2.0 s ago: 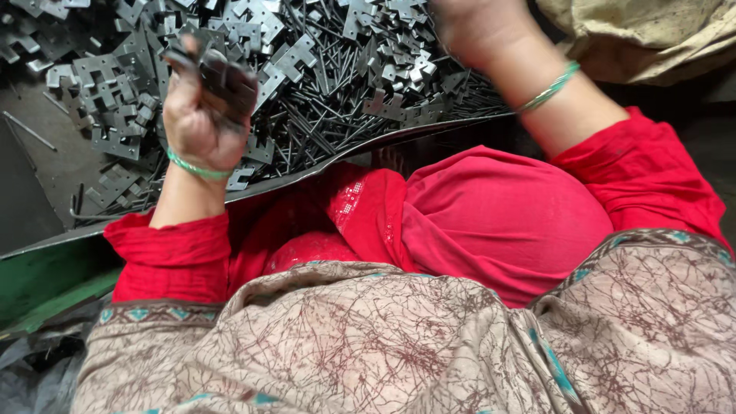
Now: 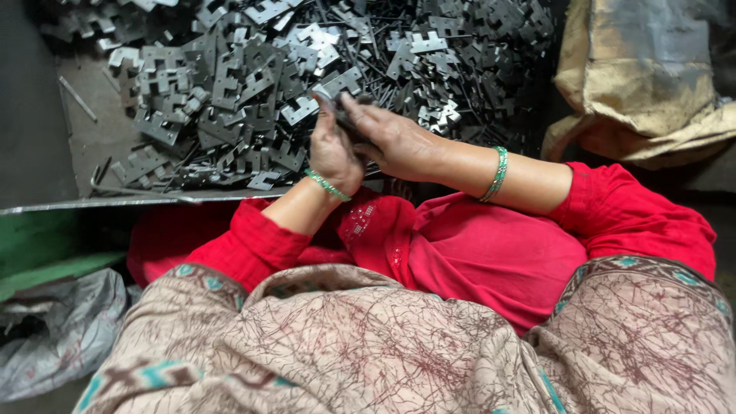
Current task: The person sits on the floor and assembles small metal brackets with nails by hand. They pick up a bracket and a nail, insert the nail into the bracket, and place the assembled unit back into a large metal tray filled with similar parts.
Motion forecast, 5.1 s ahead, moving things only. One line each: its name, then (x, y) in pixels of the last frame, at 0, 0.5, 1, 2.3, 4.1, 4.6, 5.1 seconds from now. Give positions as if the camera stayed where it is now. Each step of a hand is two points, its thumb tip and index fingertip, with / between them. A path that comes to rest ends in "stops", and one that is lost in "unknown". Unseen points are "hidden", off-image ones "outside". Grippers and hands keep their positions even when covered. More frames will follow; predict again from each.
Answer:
notched metal bracket: hidden hidden (307, 102) (264, 116) hidden hidden hidden
notched metal bracket: hidden hidden hidden hidden (277, 120) (243, 63) hidden
left hand: (320, 102)/(354, 95) (274, 139)/(278, 108) (290, 96)/(291, 91) (277, 96)/(280, 90) (286, 124)/(285, 113) (260, 77)/(255, 38) (351, 138)/(360, 133)

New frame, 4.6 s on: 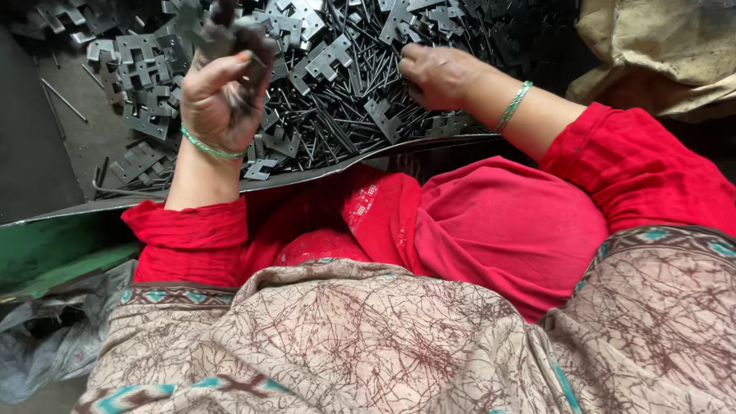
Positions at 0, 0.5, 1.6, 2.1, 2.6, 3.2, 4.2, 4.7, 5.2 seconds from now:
notched metal bracket: hidden hidden hidden hidden (336, 119) (343, 123) (353, 103) hidden hidden
left hand: (249, 62)/(240, 19) (357, 117)/(367, 111) (269, 132)/(263, 107) (268, 106)/(252, 92) (322, 92)/(319, 93) (326, 120)/(325, 109) (344, 75)/(364, 79) (236, 128)/(207, 119) (225, 152)/(226, 141)
right hand: (412, 86)/(413, 70) (451, 31)/(454, 10) unknown

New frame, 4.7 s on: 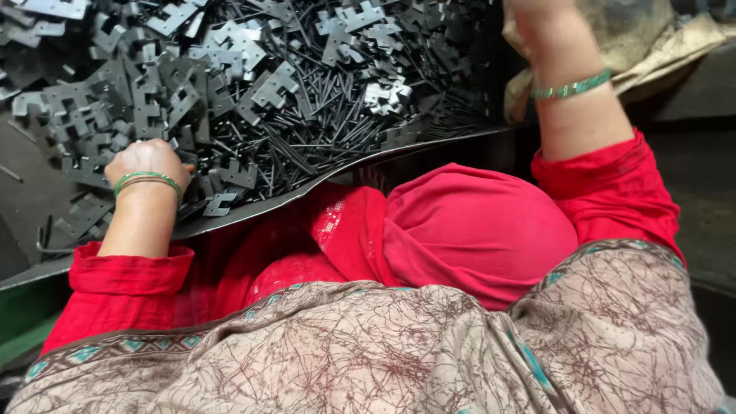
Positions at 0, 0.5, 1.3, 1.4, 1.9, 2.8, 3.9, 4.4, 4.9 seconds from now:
notched metal bracket: hidden (195, 165) (216, 129) (177, 116) (263, 137) (303, 129) hidden hidden hidden
notched metal bracket: hidden hidden (357, 80) (344, 97) (377, 86) (311, 131) hidden hidden hidden
shiny notched metal bracket: hidden hidden hidden hidden (336, 91) (336, 91) (336, 91) (352, 90) (368, 88)
left hand: (195, 165)/(163, 158) (186, 190)/(187, 178) (200, 119)/(210, 115) (146, 100)/(182, 99) (258, 147)/(254, 137) (273, 100)/(306, 94) (250, 180)/(255, 170) (250, 185)/(249, 175) (225, 127)/(235, 116)

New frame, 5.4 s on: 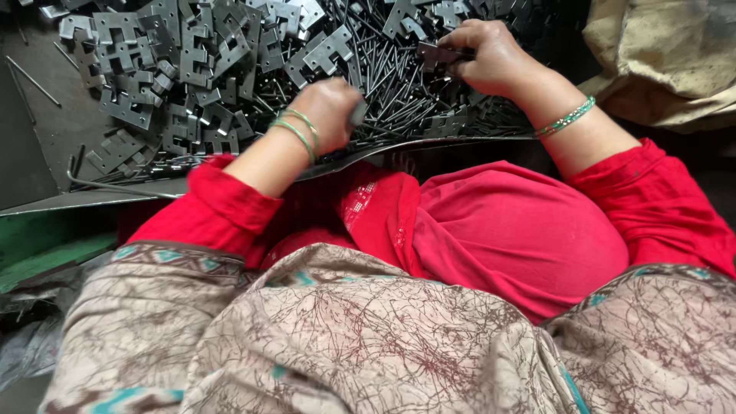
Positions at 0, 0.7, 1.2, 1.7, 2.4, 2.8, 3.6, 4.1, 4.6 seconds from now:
notched metal bracket: (358, 113) (352, 76) hidden hidden hidden hidden hidden hidden hidden
shiny notched metal bracket: (438, 55) (360, 58) hidden hidden hidden hidden hidden hidden hidden
notched metal bracket: (328, 49) (328, 49) (328, 49) (348, 52) (254, 10) (358, 50) (349, 84) hidden hidden
notched metal bracket: hidden hidden hidden hidden (431, 21) (406, 44) (351, 93) hidden hidden
left hand: (350, 116)/(357, 109) (320, 27)/(360, 28) (309, 51)/(290, 29) (328, 83)/(318, 47) (245, 6)/outside (368, 53)/(360, 47) (316, 45)/(353, 67) (239, 64)/(209, 39) (255, 44)/(259, 40)
right hand: (450, 71)/(439, 47) (378, 83)/(367, 36) unknown

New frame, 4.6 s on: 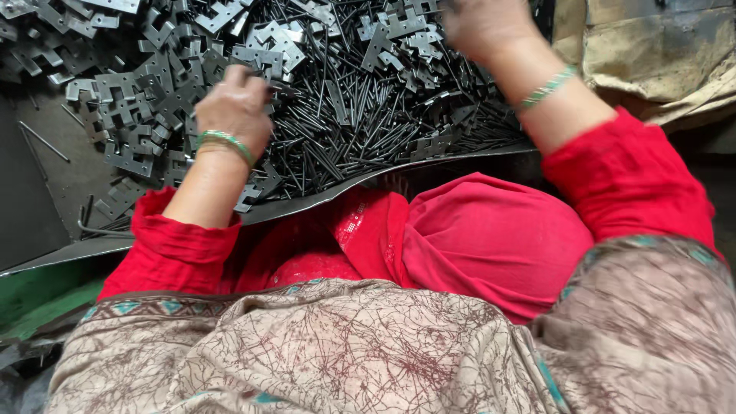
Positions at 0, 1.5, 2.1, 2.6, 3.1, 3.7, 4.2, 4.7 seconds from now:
notched metal bracket: (269, 85) hidden (345, 126) hidden hidden hidden hidden hidden
notched metal bracket: hidden (391, 106) (356, 99) hidden hidden hidden hidden hidden
notched metal bracket: hidden hidden hidden hidden (309, 111) (282, 70) (335, 148) (309, 94)
notched metal bracket: hidden (373, 105) (373, 105) (373, 105) (373, 105) (390, 128) (427, 91) (431, 81)
left hand: (257, 101)/(260, 97) (297, 122)/(300, 113) (323, 94)/(345, 88) (277, 93)/(266, 54) (319, 120)/(310, 106) (312, 96)/(305, 70) (336, 156)/(342, 137) (300, 86)/(308, 76)

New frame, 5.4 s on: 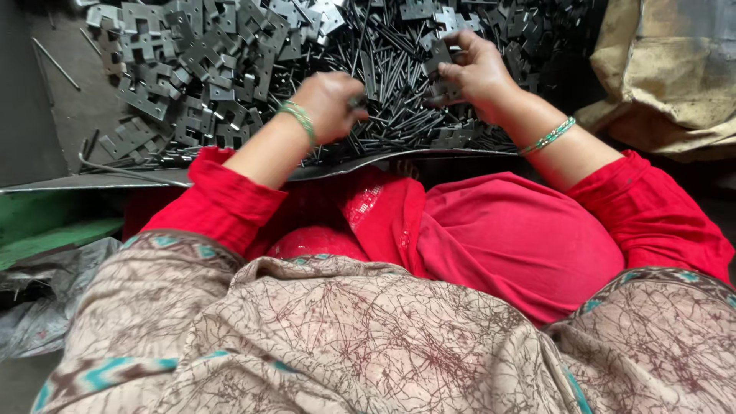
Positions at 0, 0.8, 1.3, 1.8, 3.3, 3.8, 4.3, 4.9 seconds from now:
notched metal bracket: (358, 102) (371, 81) hidden hidden hidden hidden hidden hidden
notched metal bracket: (439, 63) (387, 49) hidden hidden hidden hidden hidden hidden
notched metal bracket: hidden hidden hidden (295, 53) (384, 80) hidden hidden hidden
notched metal bracket: hidden hidden hidden hidden hidden (291, 90) (292, 69) (198, 36)
left hand: (359, 109)/(354, 100) (357, 35)/(377, 31) (280, 38)/outside (301, 66)/(299, 40) (363, 54)/(385, 51) (296, 104)/(268, 48) (302, 82)/(290, 71) (223, 49)/(218, 18)
right hand: (438, 66)/(436, 43) (411, 66)/(399, 15) unknown

